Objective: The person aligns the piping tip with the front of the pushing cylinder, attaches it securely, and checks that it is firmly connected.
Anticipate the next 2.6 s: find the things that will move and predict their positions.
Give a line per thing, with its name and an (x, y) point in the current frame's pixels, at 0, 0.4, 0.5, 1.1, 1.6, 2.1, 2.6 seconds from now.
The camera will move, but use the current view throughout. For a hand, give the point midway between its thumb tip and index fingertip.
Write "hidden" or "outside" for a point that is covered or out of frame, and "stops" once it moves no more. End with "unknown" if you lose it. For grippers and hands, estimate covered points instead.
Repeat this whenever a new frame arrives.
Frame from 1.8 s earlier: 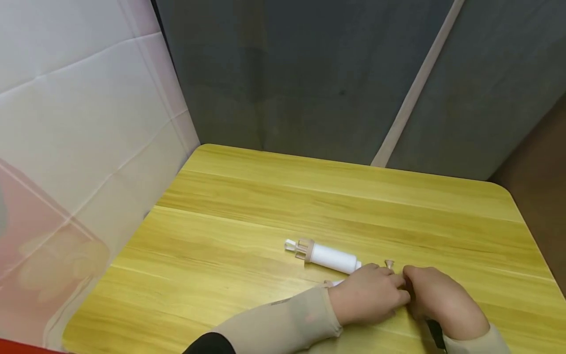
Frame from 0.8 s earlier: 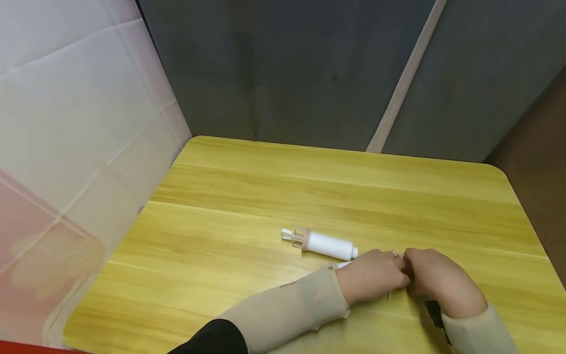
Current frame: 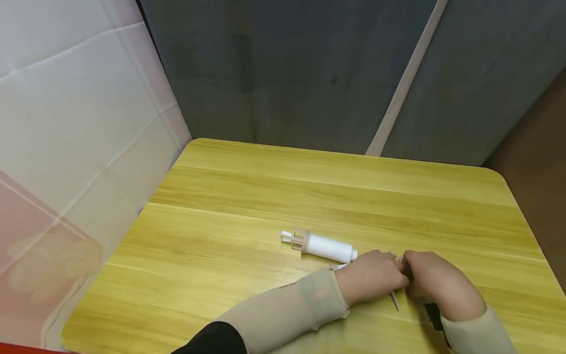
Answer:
long beige piping tip: (394, 297) (399, 295) (402, 294) (393, 265) (381, 249) (380, 245) hidden
beige coupler ring: hidden hidden hidden (405, 263) (404, 258) (396, 250) hidden
left hand: (382, 286) (386, 284) (386, 282) (375, 258) (362, 244) (361, 245) unknown
right hand: (397, 280) (395, 277) (395, 273) (398, 260) (393, 258) (393, 259) unknown

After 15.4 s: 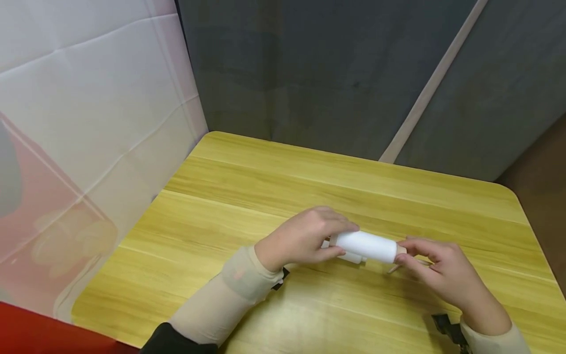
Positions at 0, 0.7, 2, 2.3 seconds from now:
long beige piping tip: (418, 260) (403, 254) (409, 251) hidden
beige coupler ring: (401, 253) (388, 250) (394, 249) hidden

